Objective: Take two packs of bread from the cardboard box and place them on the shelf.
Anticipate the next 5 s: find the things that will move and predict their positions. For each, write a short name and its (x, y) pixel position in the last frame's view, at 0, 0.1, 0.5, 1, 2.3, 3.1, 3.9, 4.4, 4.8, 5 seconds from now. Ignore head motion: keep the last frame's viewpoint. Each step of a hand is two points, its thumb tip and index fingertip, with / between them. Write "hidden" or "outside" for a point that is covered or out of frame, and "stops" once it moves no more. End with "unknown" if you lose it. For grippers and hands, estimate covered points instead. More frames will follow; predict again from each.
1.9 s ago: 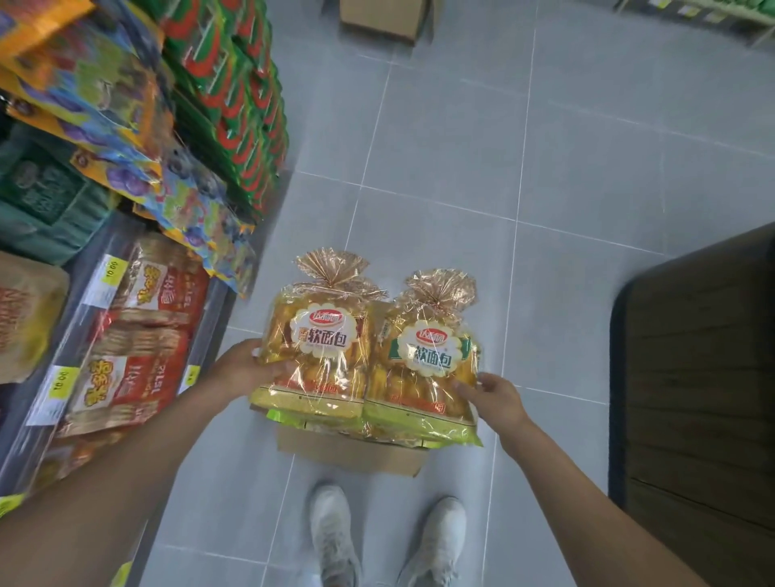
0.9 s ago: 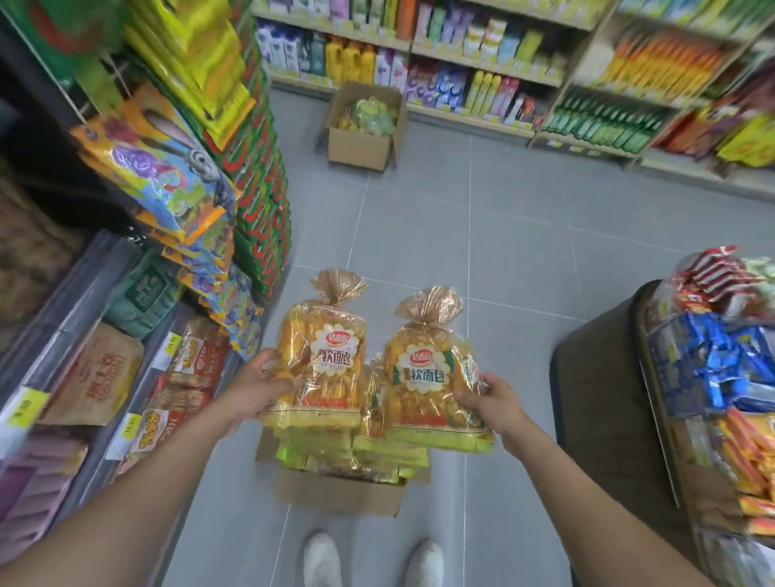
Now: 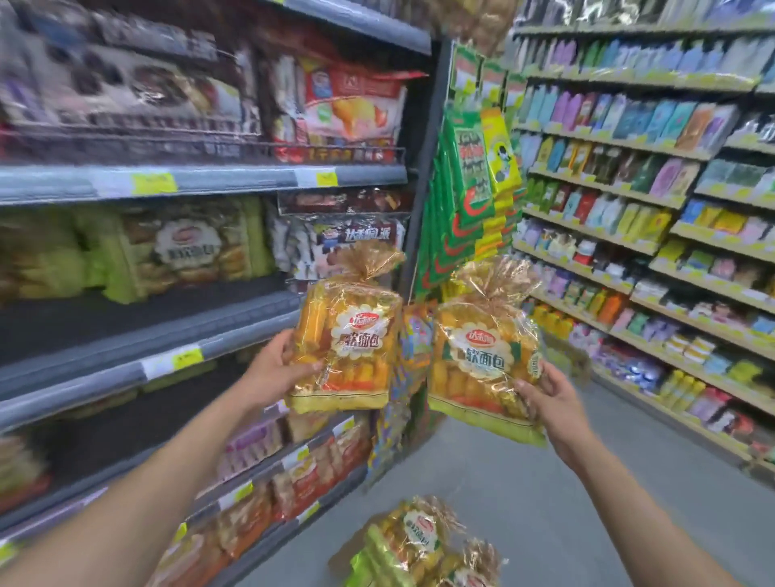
yellow-trimmed tied bag of bread: (348, 341) (301, 345) (46, 363) outside (70, 521) (57, 508) (69, 487) (111, 445) (102, 420) (104, 416)
green-trimmed tied bag of bread: (487, 361) (451, 351) (287, 321) (178, 292) (220, 400) (185, 365) (191, 356) (191, 372) stops
left hand: (325, 367)/(307, 336) (280, 377)/(263, 346) (19, 400)/(1, 359) outside (42, 562)/(6, 516) (24, 546)/outside (34, 519)/(28, 492) (85, 460)/(83, 444) (86, 433)/(70, 423) (89, 427)/(75, 421)
right hand: (512, 381)/(527, 358) (487, 378)/(496, 348) (300, 335)/(321, 306) (189, 300)/(215, 269) (243, 421)/(237, 403) (210, 370)/(207, 369) (213, 360)/(230, 339) (147, 421)/(153, 409) (138, 407)/(148, 384) (137, 404)/(147, 380)

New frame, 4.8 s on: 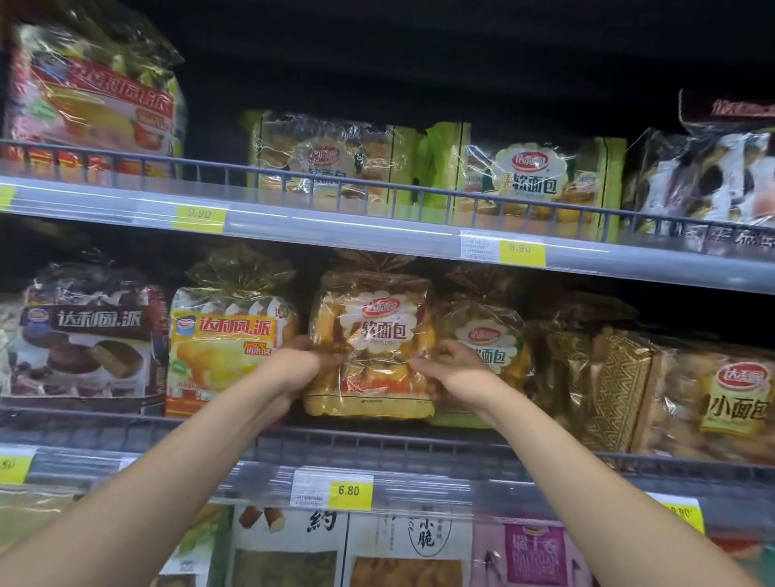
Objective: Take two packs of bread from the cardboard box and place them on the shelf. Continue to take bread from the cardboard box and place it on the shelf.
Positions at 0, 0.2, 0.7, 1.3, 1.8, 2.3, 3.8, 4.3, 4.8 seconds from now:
yellow-trimmed tied bag of bread: (372, 343) (372, 348) (373, 358) (366, 351) (403, 400) stops
green-trimmed tied bag of bread: hidden hidden hidden hidden hidden hidden hidden outside (598, 459)
left hand: (347, 364)/(336, 350) (350, 365)/(340, 352) (350, 392)/(358, 348) (363, 384)/(372, 365) (596, 536)/(605, 500) outside unknown
right hand: (410, 362)/(426, 348) (406, 370)/(424, 351) (402, 386)/(426, 358) (397, 397)/(401, 368) outside unknown

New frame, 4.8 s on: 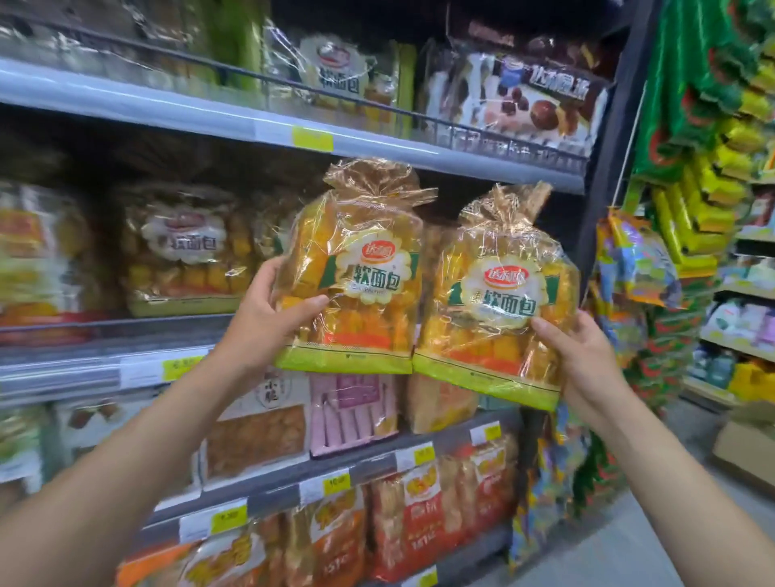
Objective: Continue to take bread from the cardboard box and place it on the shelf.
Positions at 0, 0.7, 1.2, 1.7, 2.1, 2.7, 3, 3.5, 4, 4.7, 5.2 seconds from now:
green-trimmed tied bag of bread: (356, 281) (148, 287) (145, 277) (133, 278) (165, 271) (195, 224) (197, 244) (191, 245) stops
green-trimmed tied bag of bread: (499, 309) (342, 273) (314, 237) (314, 246) (306, 237) stops
left hand: (325, 297)/(307, 263) (96, 302)/(47, 254) (73, 296)/(39, 257) (62, 297)/(24, 256) (99, 281)/(68, 243) (157, 234)/(114, 207) (171, 264)/(135, 233) (184, 290)/(178, 249) (247, 290)/(222, 238) (575, 524)/(553, 465) outside
right hand: (531, 322)/(538, 307) (379, 274)/(380, 267) (348, 230)/(342, 234) (339, 250)/(352, 245) (290, 252)/(307, 230) (248, 239)/(273, 225) (243, 261)/(269, 240) (217, 291)/(211, 240) (268, 283)/(271, 248) (705, 584)/(716, 536) outside

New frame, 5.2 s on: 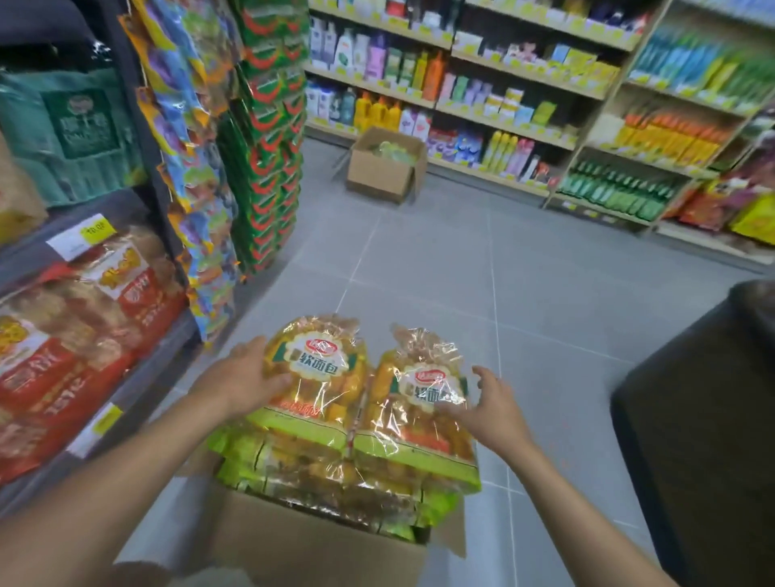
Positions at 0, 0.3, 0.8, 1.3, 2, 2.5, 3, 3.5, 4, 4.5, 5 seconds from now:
green-trimmed tied bag of bread: (309, 381) (311, 385) (307, 384) (280, 324) outside hidden hidden hidden hidden hidden hidden
green-trimmed tied bag of bread: (419, 409) (422, 414) (419, 402) (412, 345) (260, 122) outside hidden hidden hidden hidden hidden
left hand: (293, 375)/(265, 343) (293, 377)/(249, 354) (308, 369)/(275, 367) (259, 318)/(235, 292) outside unknown
right hand: (433, 402)/(472, 368) (442, 405)/(463, 416) (431, 401)/(454, 398) (428, 343)/(448, 334) (303, 147)/(327, 119) outside unknown

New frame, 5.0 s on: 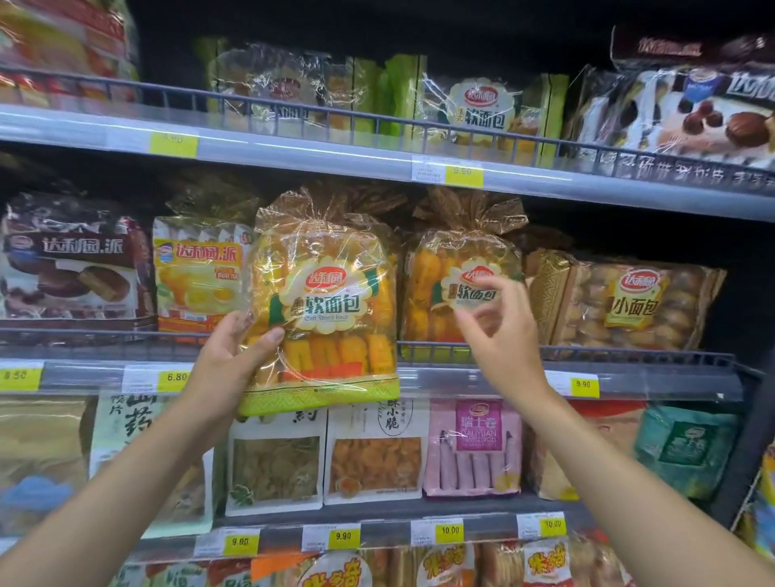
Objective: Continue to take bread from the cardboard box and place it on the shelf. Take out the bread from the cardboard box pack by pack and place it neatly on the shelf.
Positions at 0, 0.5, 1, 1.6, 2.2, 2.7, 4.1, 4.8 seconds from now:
green-trimmed tied bag of bread: (322, 312) (343, 268) (340, 261) (342, 271) (343, 280) (339, 280) hidden hidden
left hand: (284, 325)/(269, 297) (314, 267)/(302, 261) (314, 254)/(287, 251) (317, 278)/(304, 274) (322, 291)/(267, 244) (410, 344)/(395, 285) outside outside
right hand: (457, 308)/(473, 280) (366, 332)/(377, 274) (353, 315)/(372, 264) (356, 319)/(373, 281) (372, 308)/(373, 285) (440, 330)/(441, 293) unknown

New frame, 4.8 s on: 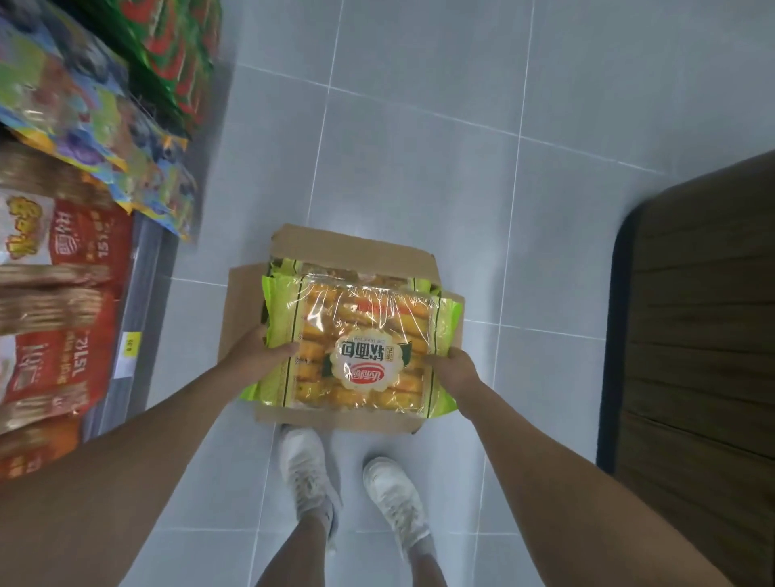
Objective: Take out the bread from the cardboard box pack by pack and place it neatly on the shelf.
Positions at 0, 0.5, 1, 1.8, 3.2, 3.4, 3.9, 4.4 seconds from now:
flat green-edged pack of bread: (357, 346) (361, 358) (390, 356) hidden hidden hidden hidden hidden
left hand: (301, 344)/(282, 336) (263, 359)/(276, 346) (70, 385)/(114, 318) unknown
right hand: (425, 363)/(425, 358) (439, 379)/(437, 366) (589, 390)/(580, 351) unknown

